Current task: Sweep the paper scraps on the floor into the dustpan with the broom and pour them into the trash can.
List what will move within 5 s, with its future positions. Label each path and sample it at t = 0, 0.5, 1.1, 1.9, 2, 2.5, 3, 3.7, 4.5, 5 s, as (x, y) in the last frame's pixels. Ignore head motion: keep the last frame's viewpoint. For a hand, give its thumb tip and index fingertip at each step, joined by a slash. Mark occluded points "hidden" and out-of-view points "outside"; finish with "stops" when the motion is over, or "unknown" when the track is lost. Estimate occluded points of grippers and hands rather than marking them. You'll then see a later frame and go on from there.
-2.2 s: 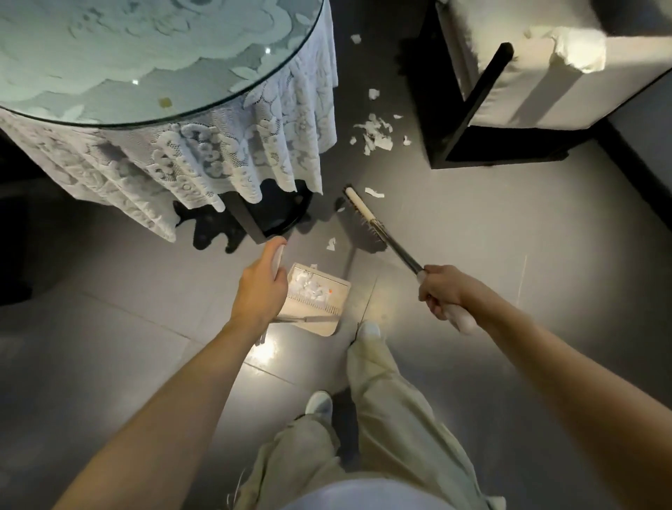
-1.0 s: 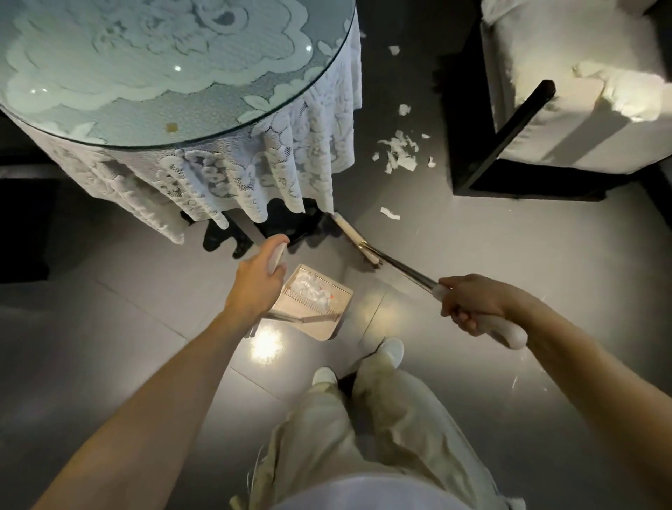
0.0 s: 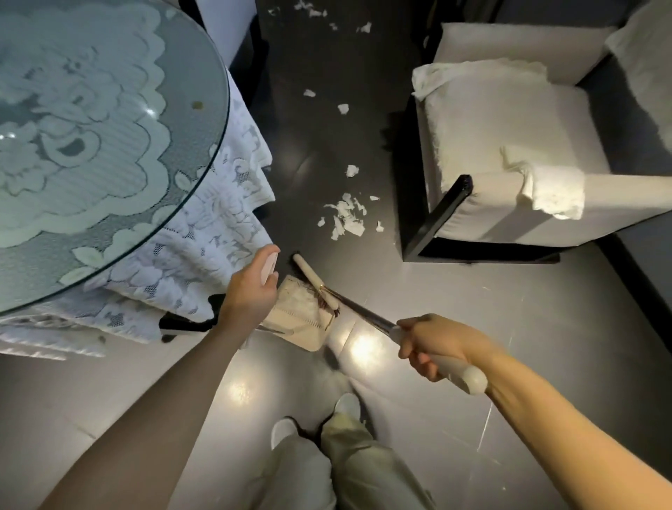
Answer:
broom with metal pole and white grip: (362, 312) (384, 124) outside outside outside outside outside outside outside outside
beige long-handled dustpan: (297, 317) (333, 140) outside outside outside outside outside outside outside outside
clump of white paper scraps: (300, 303) (330, 122) outside outside outside outside outside outside outside outside
left hand: (274, 271)/(279, 248) (301, 117)/(302, 96) outside outside outside outside outside outside outside outside
right hand: (407, 341)/(399, 348) (400, 178)/(393, 160) (376, 4)/outside outside outside outside outside outside outside outside

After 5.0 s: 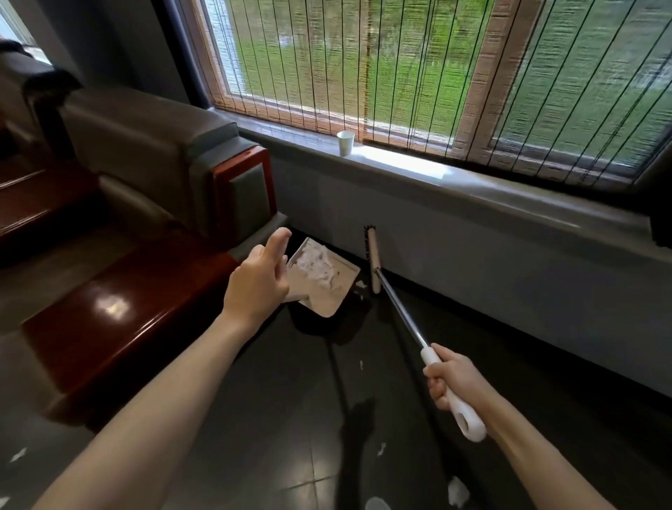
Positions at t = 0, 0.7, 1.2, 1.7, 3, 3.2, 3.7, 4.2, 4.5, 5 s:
broom with metal pole and white grip: (400, 307) (407, 297) (420, 310) (423, 303) (425, 326) (422, 313) (431, 316) (442, 310) (519, 413) outside
beige long-handled dustpan: (318, 280) (316, 222) (318, 252) (319, 261) (325, 253) (334, 251) (326, 265) (359, 382) outside outside
clump of white paper scraps: (315, 263) (310, 223) (320, 281) (321, 286) (319, 287) (322, 292) (322, 292) (322, 292) (322, 292) hidden
left hand: (284, 255)/(287, 231) (307, 248)/(333, 226) (347, 361)/(368, 348) (357, 379)/(355, 323) (365, 385)/(369, 336) (366, 401)/(371, 354) (379, 345)/(366, 293) (378, 233)/(397, 167) (466, 372)/(490, 329) outside
right hand: (424, 375)/(427, 341) (425, 359)/(429, 329) (438, 374)/(443, 343) (441, 369)/(447, 336) (438, 385)/(443, 354) (438, 375)/(440, 344) (448, 375)/(450, 345) (452, 379)/(454, 346) outside/(537, 470) outside

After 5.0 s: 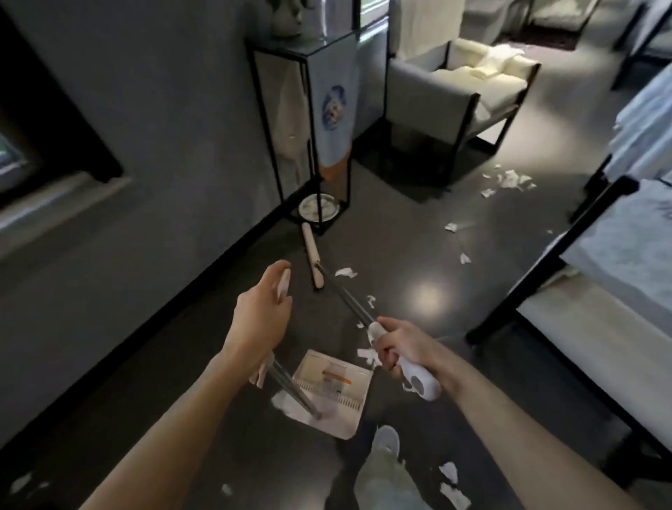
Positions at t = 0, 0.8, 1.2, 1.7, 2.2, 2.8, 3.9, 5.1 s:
broom with metal pole and white grip: (348, 297) (509, 150) (549, 111) (564, 94) (585, 79) (572, 86) (544, 85) (595, 111)
beige long-handled dustpan: (327, 395) (471, 169) (502, 113) (520, 89) (540, 87) (549, 83) (530, 79) (542, 94)
pile of torn white paper scraps: (511, 180) (511, 180) (511, 180) (511, 180) (511, 180) (556, 80) (529, 76) (546, 92)
left hand: (289, 293)/(289, 259) (462, 116)/(467, 96) (500, 78)/(508, 62) (519, 65)/(528, 55) (534, 74)/(541, 64) (538, 71)/(540, 61) (512, 72)/(517, 58) (540, 86)/(554, 76)
right hand: (377, 345)/(368, 335) (518, 174)/(515, 165) (554, 127)/(550, 124) (567, 101)/(565, 108) (592, 87)/(586, 90) (584, 91)/(576, 95) (559, 86)/(549, 96) (591, 119)/(588, 121)

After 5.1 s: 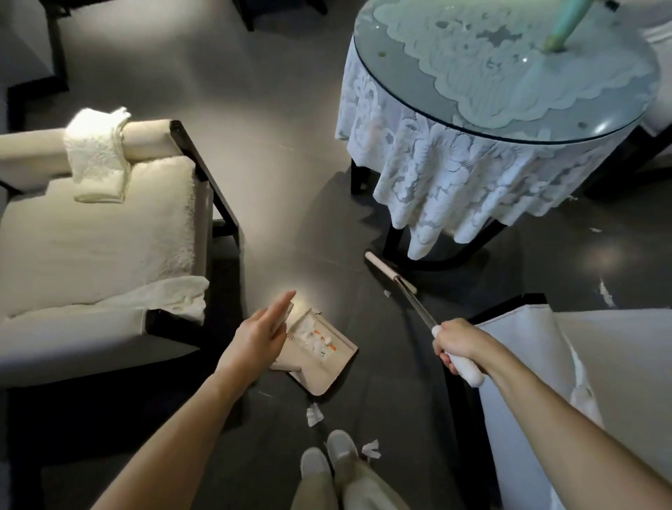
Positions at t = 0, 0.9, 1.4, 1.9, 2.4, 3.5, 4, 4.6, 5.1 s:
broom with metal pole and white grip: (417, 305) (332, 467) outside outside outside outside outside outside outside
beige long-handled dustpan: (314, 352) (258, 455) outside outside outside outside outside hidden hidden
pile of torn white paper scraps: (313, 339) hidden hidden outside outside outside outside hidden hidden
left hand: (284, 322)/(289, 283) (212, 410)/(218, 365) outside outside outside outside outside unknown
right hand: (443, 350)/(436, 348) outside/(376, 509) outside outside outside outside outside outside unknown

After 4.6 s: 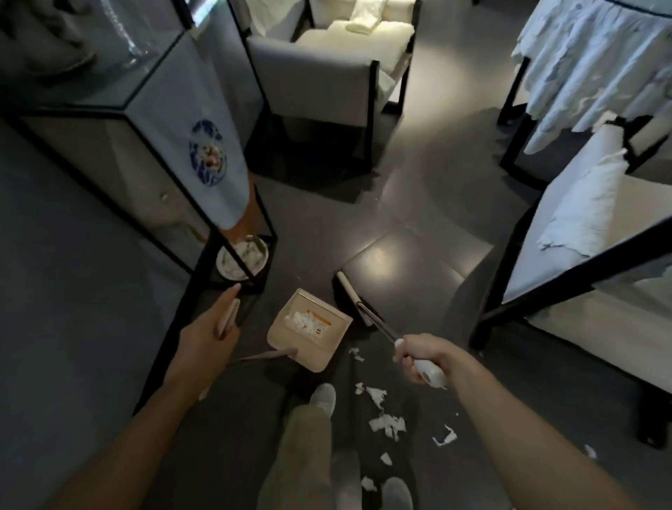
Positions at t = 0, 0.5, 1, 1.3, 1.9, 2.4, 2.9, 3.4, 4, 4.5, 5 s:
broom with metal pole and white grip: (380, 325) (342, 391) (315, 450) (334, 411) (344, 440) (333, 477) (320, 504) (449, 492) outside outside outside
beige long-handled dustpan: (308, 332) (258, 454) (241, 475) (239, 479) (237, 479) (255, 494) (258, 507) outside outside outside outside
pile of torn white paper scraps: (307, 323) (256, 443) (239, 459) (237, 465) (237, 465) (254, 480) (262, 491) outside outside outside outside
left hand: (236, 321)/(237, 280) (187, 433)/(185, 387) (191, 433)/(188, 385) (187, 446)/(182, 397) (191, 442)/(186, 394) (215, 467)/(210, 415) (230, 457)/(227, 409) outside outside outside outside
right hand: (398, 364)/(394, 355) (359, 443)/(359, 402) outside/(354, 484) (363, 483)/(359, 468) outside/(361, 485) outside outside outside outside outside outside

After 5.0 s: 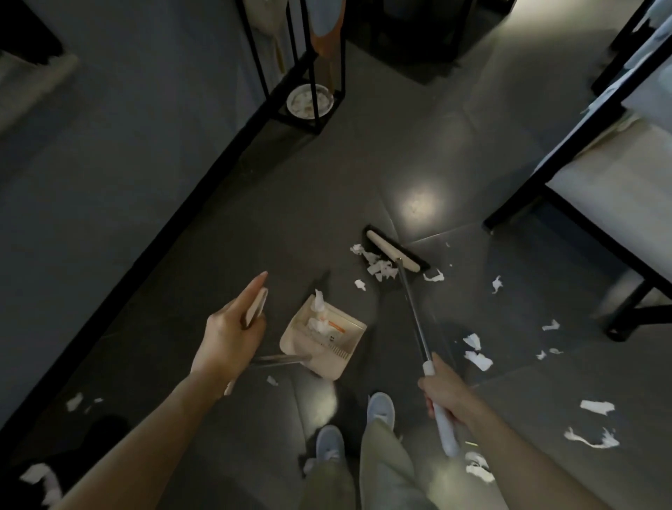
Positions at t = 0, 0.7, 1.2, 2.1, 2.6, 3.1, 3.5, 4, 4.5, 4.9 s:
broom with metal pole and white grip: (415, 313) (398, 358) (495, 311) (504, 301) (521, 276) (425, 276) (347, 369) outside outside outside
beige long-handled dustpan: (320, 339) (334, 335) (391, 310) (477, 280) (436, 304) (334, 368) (255, 494) outside outside outside
pile of torn white paper scraps: (321, 327) (335, 321) (399, 304) (479, 271) (438, 294) (335, 359) (255, 477) outside outside outside
left hand: (261, 314)/(262, 268) (291, 276)/(292, 230) (350, 273)/(363, 224) (467, 207)/(481, 167) (390, 267)/(397, 218) (270, 368)/(268, 324) outside/(146, 480) outside outside outside
right hand: (427, 386)/(426, 365) (447, 426)/(427, 396) (513, 377)/(501, 349) (540, 354)/(520, 325) (575, 331)/(548, 299) (443, 314)/(439, 320) (376, 422)/(363, 405) outside outside outside

